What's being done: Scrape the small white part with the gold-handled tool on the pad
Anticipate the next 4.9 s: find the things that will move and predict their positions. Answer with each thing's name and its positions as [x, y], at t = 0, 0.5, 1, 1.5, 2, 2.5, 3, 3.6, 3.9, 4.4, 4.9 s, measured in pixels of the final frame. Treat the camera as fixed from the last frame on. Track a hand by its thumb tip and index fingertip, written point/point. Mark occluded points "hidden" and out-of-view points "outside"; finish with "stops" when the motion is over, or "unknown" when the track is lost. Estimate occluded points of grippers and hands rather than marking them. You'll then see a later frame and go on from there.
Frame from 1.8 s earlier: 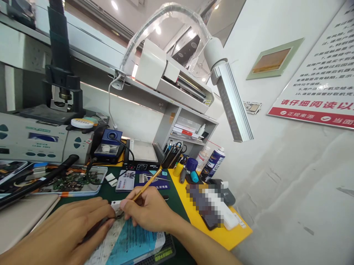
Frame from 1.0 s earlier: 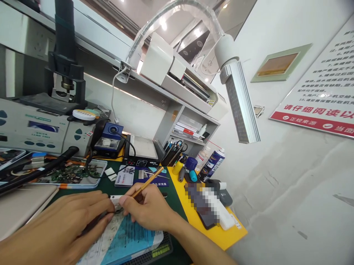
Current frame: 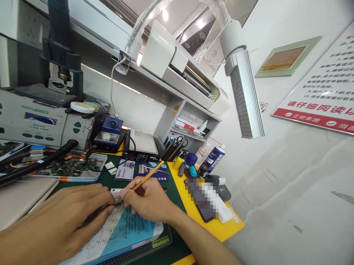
left hand: [111, 199]/[109, 218] [111, 201]/[107, 218] [112, 200]/[107, 220] [110, 202]/[105, 217] [111, 205]/[103, 218] [111, 204]/[106, 216] [112, 203]/[105, 217] [111, 203]/[104, 218] [112, 203]/[103, 217] [112, 203]/[100, 218] [108, 205]/[104, 215]

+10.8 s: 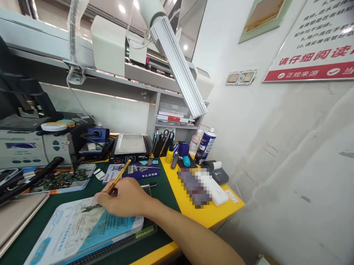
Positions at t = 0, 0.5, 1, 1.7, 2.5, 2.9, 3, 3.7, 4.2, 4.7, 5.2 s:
right hand: [95, 206]/[105, 205] [90, 204]/[110, 204] [92, 196]/[111, 202] [94, 200]/[109, 202] [93, 201]/[106, 203] [95, 194]/[107, 202] [94, 194]/[107, 203] [94, 196]/[110, 203] [96, 196]/[109, 203] [93, 199]/[109, 203] [93, 199]/[109, 204]

